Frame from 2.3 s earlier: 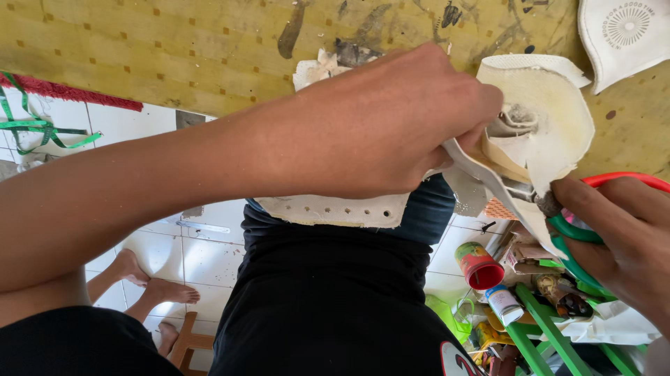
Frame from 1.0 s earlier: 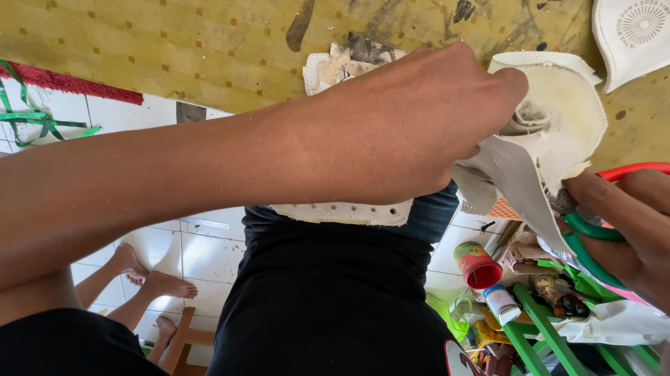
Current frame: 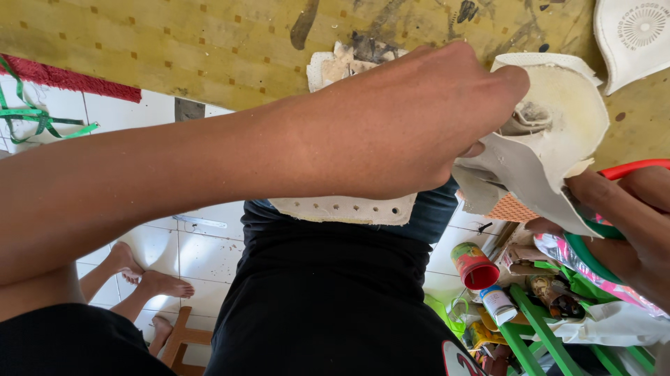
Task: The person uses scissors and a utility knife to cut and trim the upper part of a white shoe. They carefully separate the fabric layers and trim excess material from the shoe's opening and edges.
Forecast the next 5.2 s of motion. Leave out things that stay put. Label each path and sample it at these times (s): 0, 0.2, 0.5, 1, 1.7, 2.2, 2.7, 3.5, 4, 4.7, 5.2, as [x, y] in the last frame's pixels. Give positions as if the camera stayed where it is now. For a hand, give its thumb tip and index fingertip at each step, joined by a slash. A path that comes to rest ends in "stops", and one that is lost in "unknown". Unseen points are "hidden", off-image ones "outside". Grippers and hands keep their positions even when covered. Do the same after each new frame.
scissors with red and green handles: [595, 223] [593, 223] [588, 219] [593, 219] [583, 229] [578, 233] [578, 232] [582, 214] [581, 210] [592, 217] [597, 224]
white shoe upper: [521, 131] [521, 131] [520, 130] [521, 131] [518, 131] [518, 130] [518, 131] [465, 149] [495, 129] [475, 145] [472, 146]
left hand: [434, 122]/[457, 127] [435, 127]/[459, 126] [439, 127]/[457, 127] [456, 133]/[459, 126] [465, 143]/[452, 128] [463, 140]/[461, 126] [471, 142]/[456, 126] [439, 201]/[429, 218] [489, 122]/[478, 95] [492, 113]/[482, 88] [495, 111]/[482, 88]
right hand: [541, 230]/[571, 186] [541, 231]/[571, 191] [567, 219]/[574, 183] [591, 218]/[568, 179] [534, 221]/[569, 195] [549, 224]/[570, 184] [552, 222]/[562, 175] [560, 215]/[553, 185] [550, 221]/[556, 183] [541, 226]/[556, 179] [539, 227]/[546, 190]

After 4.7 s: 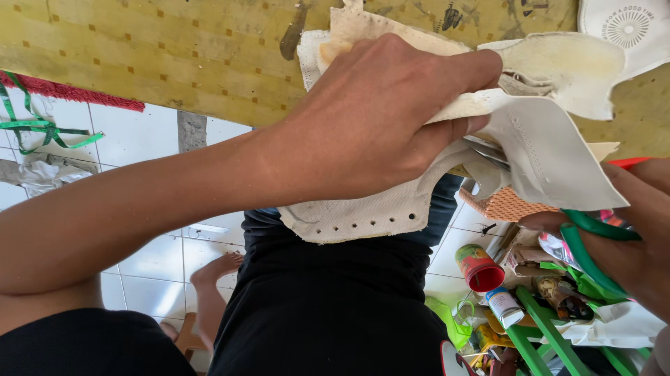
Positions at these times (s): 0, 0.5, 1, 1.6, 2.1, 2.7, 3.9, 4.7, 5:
scissors with red and green handles: [584, 219] [590, 226] [602, 223] [601, 227] [604, 224] [588, 237] [602, 227] [595, 221] [601, 224]
left hand: [476, 120]/[465, 96] [479, 118]/[465, 96] [484, 120]/[462, 95] [480, 122]/[460, 98] [482, 123]/[462, 99] [485, 122]/[461, 101] [492, 122]/[461, 97] [492, 122]/[457, 99] [496, 118]/[460, 94]
right hand: [535, 229]/[548, 182] [532, 230]/[539, 192] [534, 231]/[541, 175] [525, 223]/[553, 208] [519, 230]/[542, 192] [533, 236]/[545, 203] [528, 238]/[548, 195] [536, 224]/[578, 216] [528, 241]/[547, 189]

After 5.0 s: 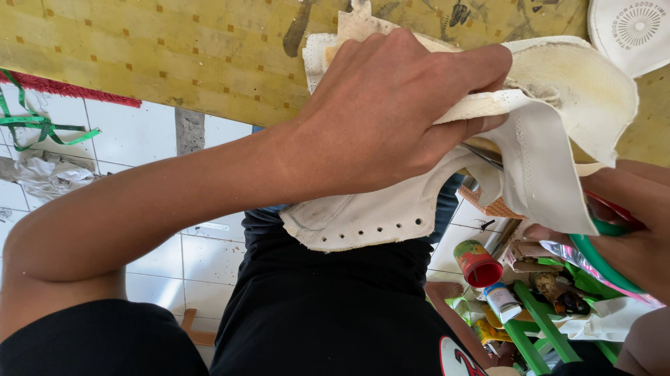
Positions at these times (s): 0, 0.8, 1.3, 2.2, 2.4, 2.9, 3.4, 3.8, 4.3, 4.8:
scissors with red and green handles: [605, 223] [623, 189] [634, 158] [652, 177] [655, 188] outside [637, 200] [627, 230] [549, 204] [517, 210]
white shoe upper: [459, 157] [539, 132] [540, 126] [525, 150] [520, 237] [550, 213] [527, 222] [512, 223] [521, 204] [528, 200]
left hand: [503, 117]/[466, 93] [545, 111]/[536, 79] [538, 107]/[529, 70] [442, 166]/[577, 219] [559, 181]/[615, 183] [589, 120]/outside [595, 138]/[644, 60] [604, 117]/[585, 46] [557, 132]/[554, 12] [592, 127]/outside
right hand: [530, 241]/[550, 188] [495, 161]/[605, 162] [529, 147]/[604, 146] [529, 196]/[577, 165] [545, 223]/[576, 159] [573, 181]/outside [527, 174]/[615, 168] [519, 204]/[597, 202] [538, 222]/[565, 189] [472, 239]/[521, 203]

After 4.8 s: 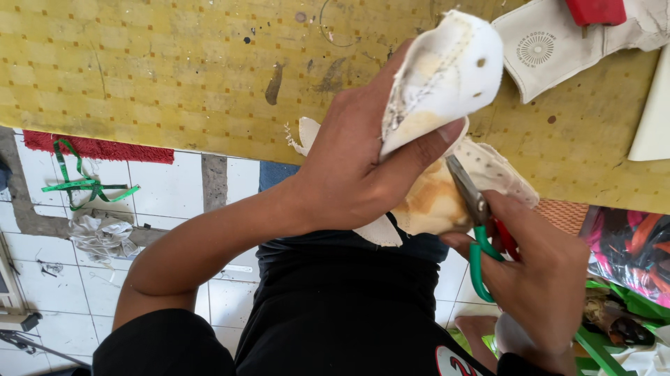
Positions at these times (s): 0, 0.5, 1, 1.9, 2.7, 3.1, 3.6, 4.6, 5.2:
scissors with red and green handles: [478, 212] [514, 228] [497, 224] [501, 223] [498, 150] [537, 111] [612, 107] outside [633, 6]
white shoe upper: [434, 188] [439, 201] [433, 204] [429, 206] [401, 262] [404, 35] [428, 109] outside outside
white shoe side panel with eyelets: hidden hidden hidden hidden [438, 206] [437, 272] outside outside outside
left hand: [454, 128]/[446, 41] [454, 125]/[435, 103] [460, 129]/[446, 113] [461, 134]/[445, 117] [453, 191]/[429, 178] [437, 210]/[431, 188] outside outside [520, 22]/outside
right hand: [443, 241]/[482, 205] [482, 259]/[513, 205] [480, 252]/[498, 209] [483, 249]/[500, 209] [419, 185]/[460, 147] [425, 200]/[489, 115] [460, 123]/[562, 89] [598, 0]/outside [525, 72]/outside

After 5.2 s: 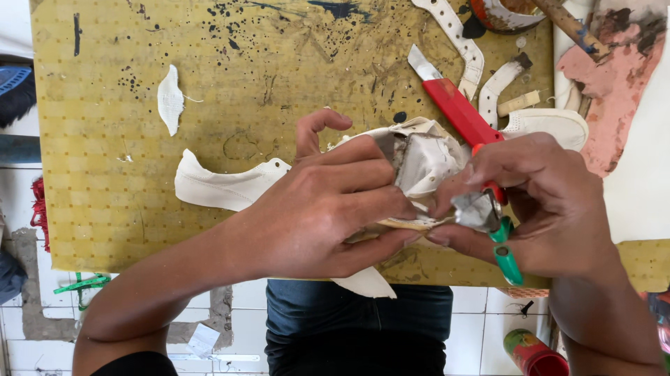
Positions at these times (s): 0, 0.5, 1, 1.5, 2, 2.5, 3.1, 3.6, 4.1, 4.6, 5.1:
scissors with red and green handles: [484, 212] [497, 236] [489, 236] [480, 233] [476, 226] [545, 163] [477, 199] [477, 195] [477, 185] [484, 180] [498, 177]
white shoe upper: [419, 172] [424, 199] [419, 193] [417, 183] [418, 181] [424, 183] [414, 177] [416, 166] [416, 164] [417, 166] [416, 156]
left hand: [419, 228]/[421, 218] [420, 276]/[395, 241] [415, 266]/[385, 245] [414, 243]/[409, 234] [411, 229]/[399, 227] [413, 220]/[389, 218] [408, 218]/[399, 202] [415, 213]/[398, 204] [419, 215]/[396, 207] [417, 213]/[394, 201] [428, 206]/[444, 210]
right hand: [438, 239]/[468, 174] [442, 260]/[443, 184] [430, 246]/[433, 186] [445, 247]/[448, 171] [464, 226]/[448, 159] [469, 160]/[540, 95] [446, 222]/[448, 179] [434, 235]/[450, 166] [433, 218]/[450, 171] [436, 214]/[459, 166] [448, 206]/[469, 158]

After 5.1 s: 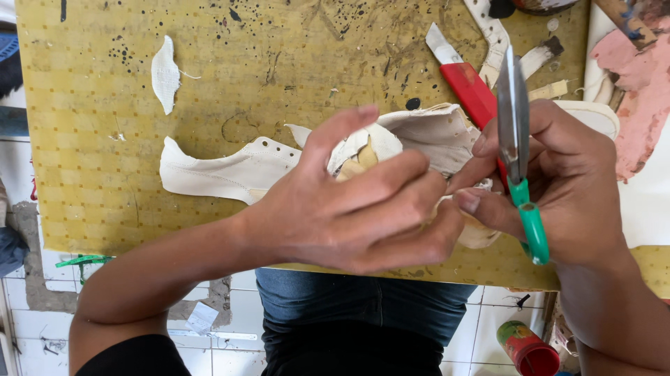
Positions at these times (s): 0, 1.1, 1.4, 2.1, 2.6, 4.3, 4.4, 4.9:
scissors with red and green handles: [517, 172] [542, 213] [551, 186] [541, 188] [540, 183] [517, 218] [519, 224] [521, 230]
white shoe upper: [429, 146] [483, 140] [487, 129] [476, 132] [469, 136] [460, 214] [455, 217] [453, 216]
left hand: [440, 202]/[459, 208] [419, 157]/[409, 106] [407, 163]/[416, 103] [427, 173]/[416, 111] [421, 157]/[407, 113] [415, 286]/[415, 275] [415, 288]/[413, 279] [421, 263]/[408, 255]
right hand: [460, 202]/[486, 150] [434, 178]/[453, 132] [450, 160]/[485, 93] [443, 167]/[511, 88] [447, 164]/[518, 77] [459, 213]/[451, 203] [456, 220]/[458, 204] [457, 230]/[444, 219]

